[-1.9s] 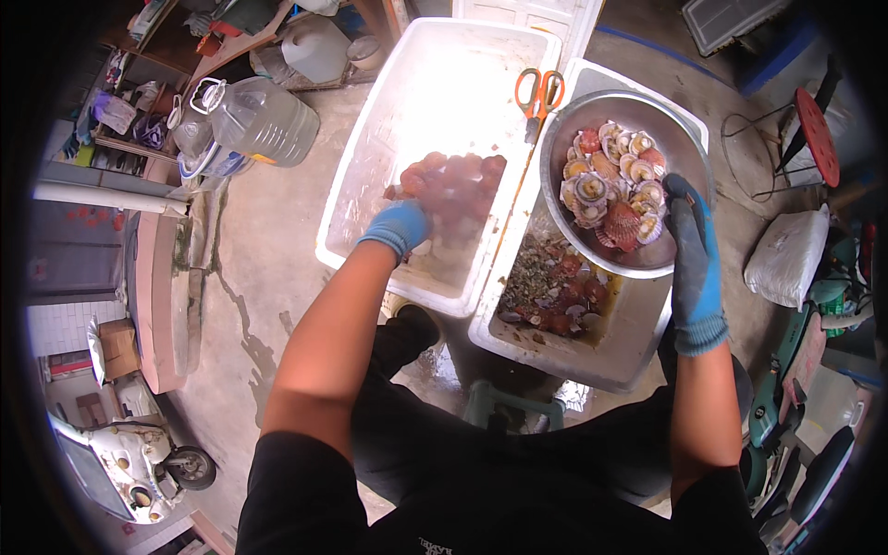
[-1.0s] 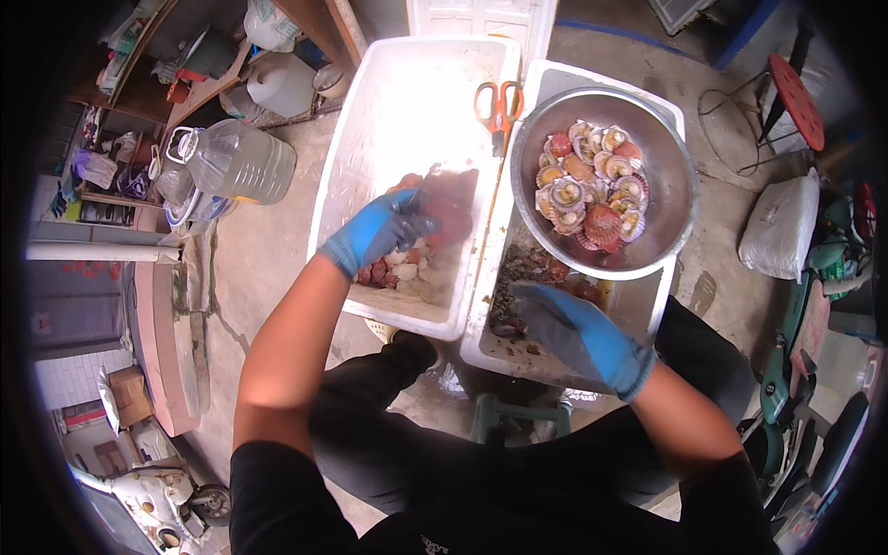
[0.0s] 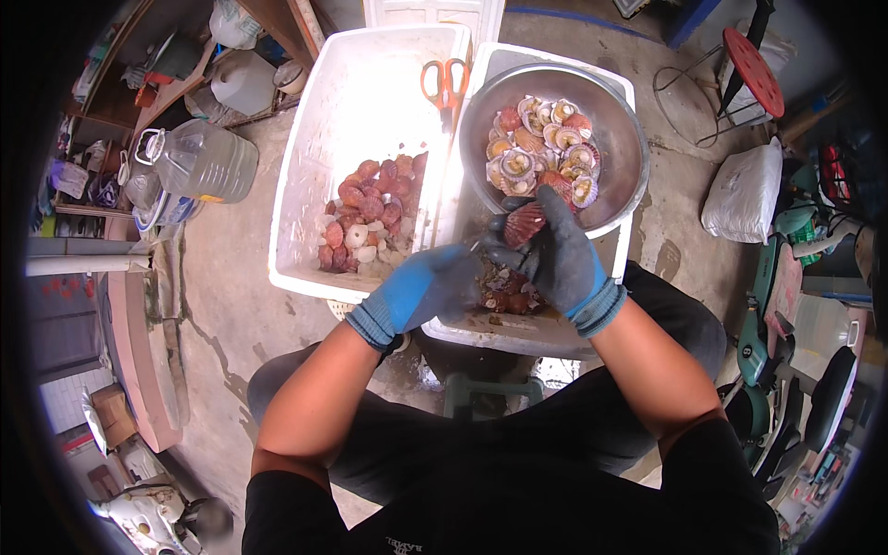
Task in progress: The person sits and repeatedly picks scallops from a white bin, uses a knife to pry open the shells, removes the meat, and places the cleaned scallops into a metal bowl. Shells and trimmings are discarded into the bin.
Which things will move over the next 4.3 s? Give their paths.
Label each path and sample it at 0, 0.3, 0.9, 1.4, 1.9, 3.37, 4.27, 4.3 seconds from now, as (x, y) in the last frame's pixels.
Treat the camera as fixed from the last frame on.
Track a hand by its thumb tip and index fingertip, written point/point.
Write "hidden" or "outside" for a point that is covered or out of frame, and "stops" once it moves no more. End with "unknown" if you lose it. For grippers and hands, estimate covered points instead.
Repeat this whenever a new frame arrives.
small shucking knife: (469, 250) (473, 242) (493, 261) (496, 263) (488, 267) hidden (398, 186) (396, 185)
reddish ribbed scallop: (523, 225) (538, 213) (529, 227) (528, 231) (519, 235) (499, 267) (519, 259) (518, 256)
pale scallop half shell: hidden hidden hidden hidden hidden (472, 217) (444, 195) (444, 191)
left hand: (474, 263)/(479, 278) (470, 267)/(472, 281) (482, 287)/(488, 254) (477, 290)/(486, 255) (475, 293)/(472, 272) (438, 227)/(434, 220) (427, 210)/(429, 217) (426, 208)/(430, 216)
right hand: (547, 189)/(510, 204) (561, 179)/(522, 201) (554, 187)/(512, 217) (554, 191)/(507, 225) (539, 200)/(498, 229) (504, 218)/(472, 217) (535, 210)/(490, 224) (537, 207)/(491, 224)

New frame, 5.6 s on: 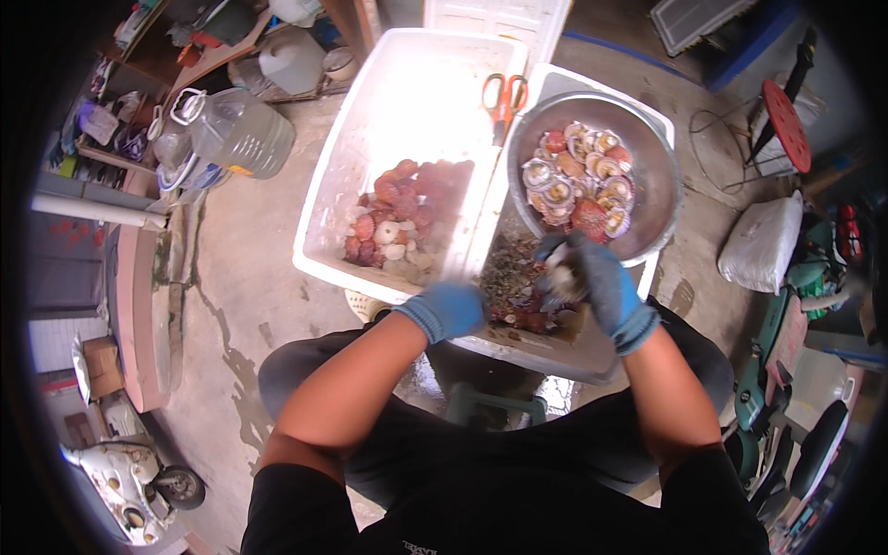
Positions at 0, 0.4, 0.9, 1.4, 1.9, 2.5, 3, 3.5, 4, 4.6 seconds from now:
small shucking knife: hidden hidden hidden (412, 177) (453, 205) (525, 256) (536, 280) (520, 274) stops
reddish ribbed scallop: (561, 277) (586, 193) stops
left hand: (485, 310)/(470, 309) (391, 246)/(385, 246) (426, 228)/(424, 227) (409, 207)/(421, 200) (513, 296)/(528, 254) (512, 286)/(512, 241) (516, 308)/(514, 287) (507, 299)/(501, 278) (515, 297)/(511, 284) (520, 289)/(513, 287)
right hand: (574, 234)/(548, 251) (624, 199)/(622, 165) (586, 233)/(579, 191) (546, 248)/(533, 221) (572, 235)/(527, 239) (573, 235)/(526, 232) (573, 238)/(544, 229) (542, 263)/(539, 240) (531, 270)/(534, 239) (542, 271)/(544, 232)

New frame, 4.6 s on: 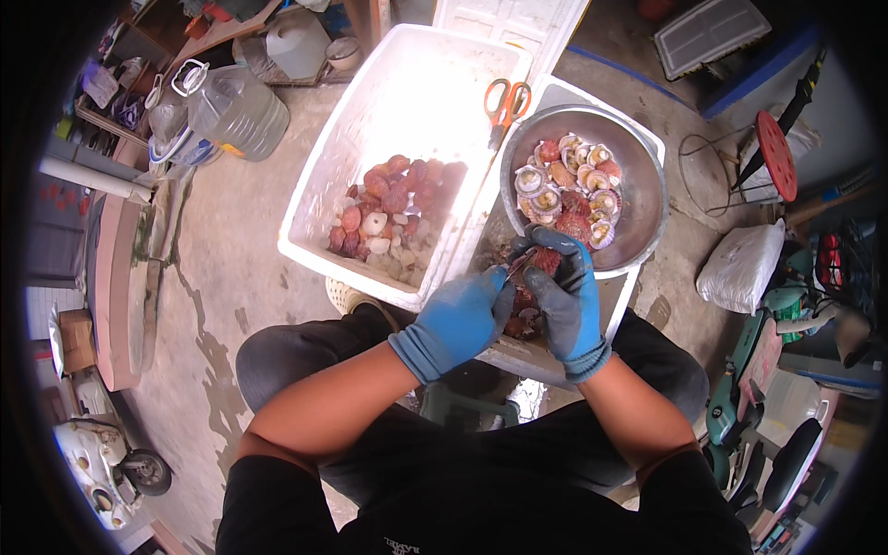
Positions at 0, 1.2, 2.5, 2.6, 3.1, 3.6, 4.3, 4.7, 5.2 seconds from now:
small shucking knife: (509, 275) (514, 260) (503, 253) (505, 249) hidden hidden hidden hidden hidden
reddish ribbed scallop: (537, 264) (544, 258) (565, 252) (550, 261) (512, 296) (526, 267) (525, 267) (538, 255) (542, 258)
left hand: (507, 289)/(500, 286) (514, 288)/(530, 300) (498, 276)/(497, 273) (504, 276)/(508, 276) (491, 261)/(498, 256) (507, 280)/(509, 255) (488, 253)/(488, 247) (502, 261)/(500, 259) (500, 273)/(495, 262)
right hand: (533, 272)/(536, 235) (578, 245)/(538, 225) (585, 240)/(565, 206) (574, 248)/(548, 215) (526, 301)/(499, 255) (539, 278)/(518, 233) (534, 285)/(515, 229) (554, 275)/(535, 216) (537, 282)/(523, 230)

